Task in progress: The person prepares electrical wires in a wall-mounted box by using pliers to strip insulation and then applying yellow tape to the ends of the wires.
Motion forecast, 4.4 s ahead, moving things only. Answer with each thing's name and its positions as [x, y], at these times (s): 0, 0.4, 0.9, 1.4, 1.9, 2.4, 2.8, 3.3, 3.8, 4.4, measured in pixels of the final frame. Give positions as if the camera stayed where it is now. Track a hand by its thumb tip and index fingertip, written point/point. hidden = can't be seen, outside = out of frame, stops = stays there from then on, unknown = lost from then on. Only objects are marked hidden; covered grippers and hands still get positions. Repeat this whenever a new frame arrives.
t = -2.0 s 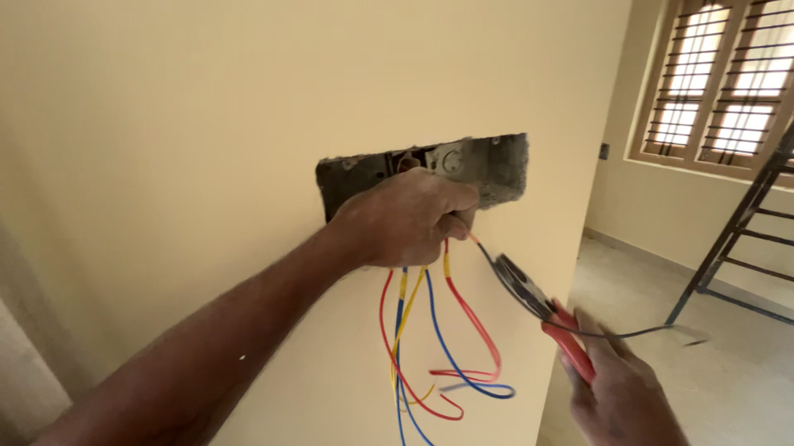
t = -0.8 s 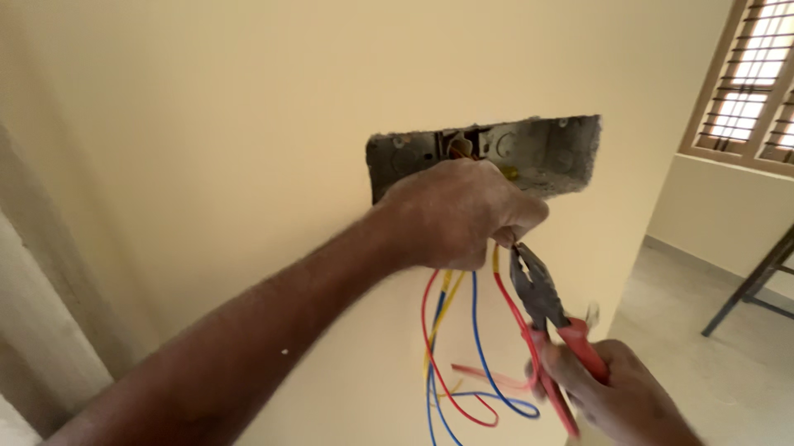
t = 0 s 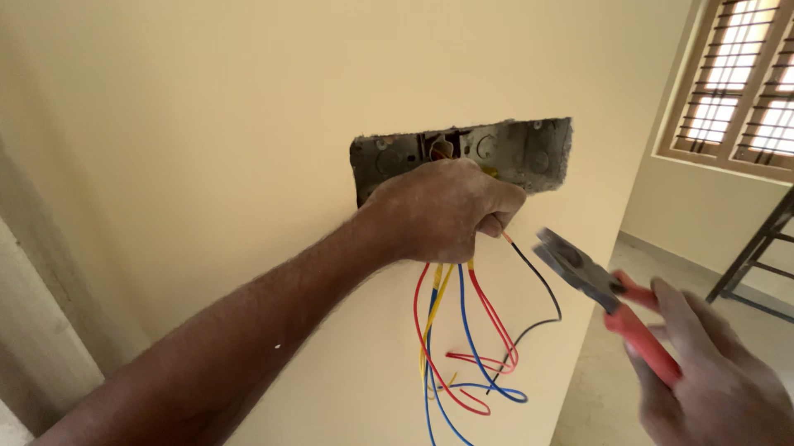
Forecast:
red-handled pliers: [608, 297] [575, 289] [547, 338] [629, 316] [568, 199] [500, 202] [517, 200] [511, 203] [503, 209] [503, 209]
roll of yellow tape: hidden hidden hidden hidden hidden hidden hidden [397, 206] [372, 203] [529, 196]
black wire: [555, 304] [554, 314] [555, 320] [584, 268] [642, 283] [642, 281] [640, 286] [601, 307] [528, 346] [655, 119]
left hand: [460, 230]/[477, 226] [460, 236]/[477, 232] [469, 231]/[477, 236] [522, 206]/[512, 196] [513, 181]/[507, 170] [515, 216]/[512, 169] [517, 193]/[515, 176] [508, 239]/[507, 231] [514, 261]/[518, 224] [503, 151]/[487, 154]
right hand: [638, 347]/[669, 294] [618, 343]/[645, 282] [575, 379]/[541, 375] [638, 342]/[596, 335] [575, 222]/[606, 212] [500, 224]/[504, 194] [508, 240]/[516, 191] [479, 188]/[469, 172] [385, 208]/[418, 218] [530, 226]/[535, 206]

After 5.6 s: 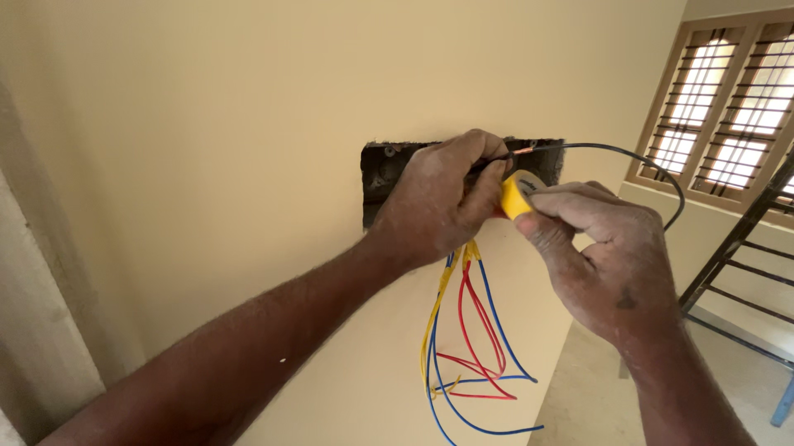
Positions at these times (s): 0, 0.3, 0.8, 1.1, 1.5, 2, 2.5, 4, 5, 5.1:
roll of yellow tape: [521, 195] [522, 192] [520, 205] [541, 171] [524, 167] [525, 168] [521, 131] [523, 155] [519, 144] [526, 145]
black wire: [639, 157] [644, 199] [639, 176] [649, 165] [661, 191] [623, 249] [588, 302] [684, 217] [689, 207] [692, 201]
left hand: [500, 166]/[502, 157] [501, 183]/[504, 172] [497, 173]/[490, 164] [490, 165]/[494, 149] [490, 159]/[491, 135] [492, 163]/[493, 161] [505, 155]/[504, 171] [506, 177]/[497, 189] [520, 163]/[496, 188] [510, 159]/[498, 178]
right hand: [520, 219]/[526, 203] [523, 211]/[527, 194] [525, 228]/[534, 208] [546, 192]/[550, 177] [544, 195]/[528, 171] [538, 197]/[530, 160] [536, 205]/[541, 208] [520, 194]/[531, 168] [504, 201]/[523, 175] [517, 183]/[535, 168]

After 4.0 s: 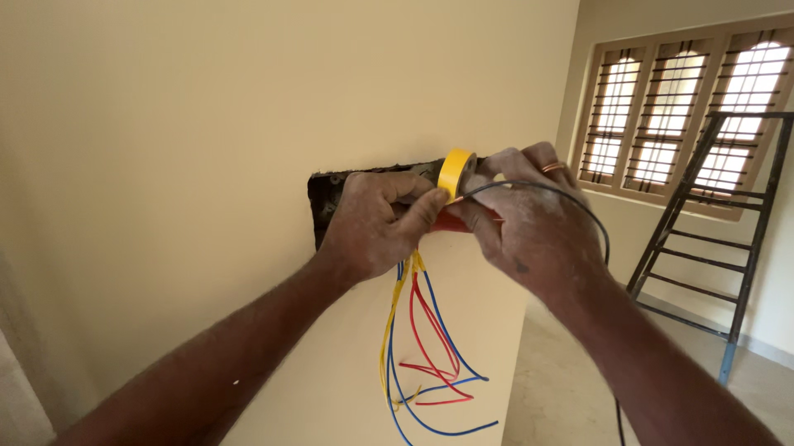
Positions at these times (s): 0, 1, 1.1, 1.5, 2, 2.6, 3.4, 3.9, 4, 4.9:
roll of yellow tape: [458, 173] [453, 164] [460, 164] [470, 202] [443, 152] [462, 198] [464, 246] [442, 201] [453, 211] [443, 214]
black wire: [595, 221] [602, 211] [603, 206] [539, 180] [596, 199] [572, 429] [526, 242] [562, 276] [558, 263] [550, 267]
left hand: [443, 195]/[438, 207] [455, 182]/[437, 206] [445, 180]/[437, 197] [438, 195]/[443, 192] [443, 179]/[433, 209] [448, 237]/[452, 219] [434, 228]/[446, 217] [434, 220]/[420, 239] [420, 232]/[421, 240] [442, 231]/[436, 240]
right hand: [459, 209]/[466, 185] [445, 218]/[460, 191] [455, 200]/[471, 184] [492, 185]/[513, 233] [461, 224]/[463, 169] [548, 207]/[488, 212] [484, 250]/[464, 252] [440, 245]/[452, 219] [449, 249]/[465, 227] [427, 255]/[447, 187]

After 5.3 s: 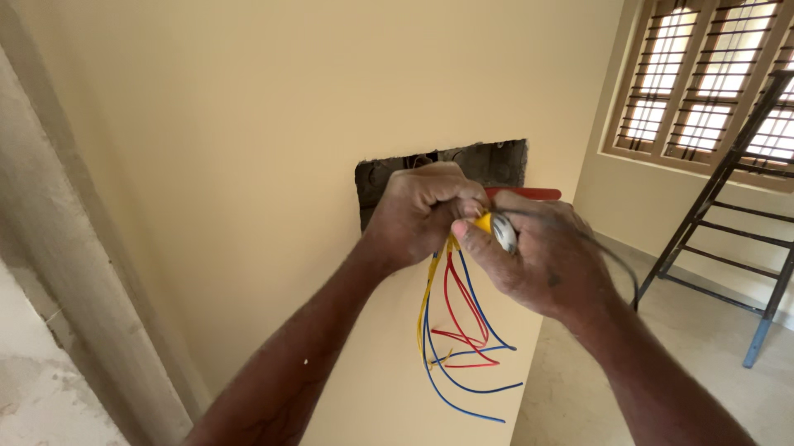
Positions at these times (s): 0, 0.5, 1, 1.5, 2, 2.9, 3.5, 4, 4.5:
red-handled pliers: [521, 195] [521, 195] [521, 195] [521, 195] [524, 211] [529, 230] [535, 337] [504, 322] [553, 347]
roll of yellow tape: [496, 230] [489, 256] [430, 236] [373, 217] [376, 228] stops
bundle of colored wires: [450, 304] [450, 304] [450, 304] [450, 304] [450, 304] [450, 304] [478, 286] [450, 282] [448, 279]
black wire: [620, 263] [582, 273] [529, 272] [481, 372] [515, 314] [514, 289] stops
left hand: [472, 202]/[480, 203] [468, 214]/[479, 206] [484, 223]/[477, 216] [482, 246]/[458, 206] [459, 244]/[458, 235] [418, 290]/[417, 284] [431, 278]/[421, 266] [420, 294]/[427, 289] [400, 315]/[402, 320]
right hand: [460, 228]/[484, 239] [479, 211]/[475, 259] [448, 269]/[474, 257] [345, 243]/[375, 195] [435, 177]/[439, 167] [565, 263]/[554, 233] [506, 377]/[492, 361] [475, 349]/[468, 335] [507, 375]/[505, 346]

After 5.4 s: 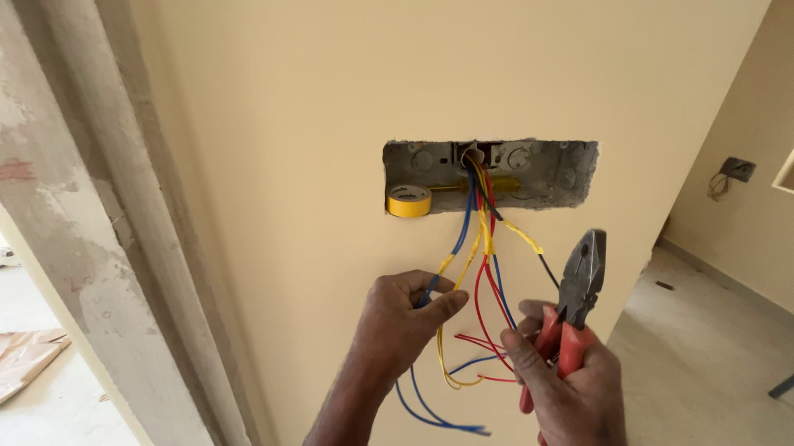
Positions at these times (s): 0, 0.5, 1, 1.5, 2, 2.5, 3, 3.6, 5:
red-handled pliers: [568, 320] [721, 311] [521, 227] [509, 222] [477, 254] [526, 263] [523, 267] [532, 271] [552, 324]
bundle of colored wires: [478, 273] [482, 274] [478, 279] [475, 286] [460, 298] [476, 288] [475, 283] [485, 293] [476, 281]
black wire: [550, 273] [550, 273] [514, 347] [527, 350] [480, 380] [491, 362] [486, 316] [503, 334] [433, 271]
left hand: [461, 297]/[447, 301] [450, 279]/[426, 291] [460, 265]/[467, 254] [453, 277]/[457, 255] [472, 317]/[480, 307] [496, 308]/[502, 275] [410, 281]/[459, 276] [388, 232]/[464, 263] [431, 290]/[431, 289]
right hand: [512, 331]/[527, 316] [634, 325]/[627, 291] [476, 263]/[493, 267] [485, 251]/[501, 251] [464, 279]/[481, 263] [487, 280]/[487, 274] [497, 268]/[488, 275] [497, 280]/[495, 274] [515, 309]/[504, 308]

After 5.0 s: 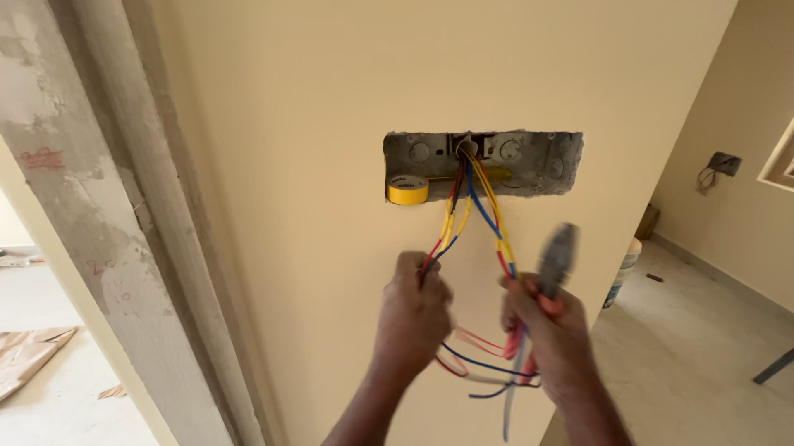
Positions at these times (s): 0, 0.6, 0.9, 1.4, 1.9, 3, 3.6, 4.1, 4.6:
red-handled pliers: [546, 297] [525, 363] [554, 401] [591, 432] outside outside outside stops
bundle of colored wires: [474, 254] [477, 266] [485, 286] [467, 275] [462, 271] [460, 281] [461, 281] [458, 282] [453, 289]
black wire: [434, 254] [473, 296] [479, 310] hidden hidden hidden hidden hidden hidden
left hand: [432, 269]/[433, 269] [495, 421]/[496, 420] [471, 408]/[477, 387] [523, 387]/[514, 379] [565, 360]/[538, 354] [576, 418]/[555, 412] [560, 416]/[570, 402] [552, 426]/[555, 418] [568, 441]/[538, 436]
right hand: [512, 286]/[502, 287] [492, 361]/[487, 365] [513, 390]/[511, 383] [557, 425]/[553, 417] outside outside outside outside outside

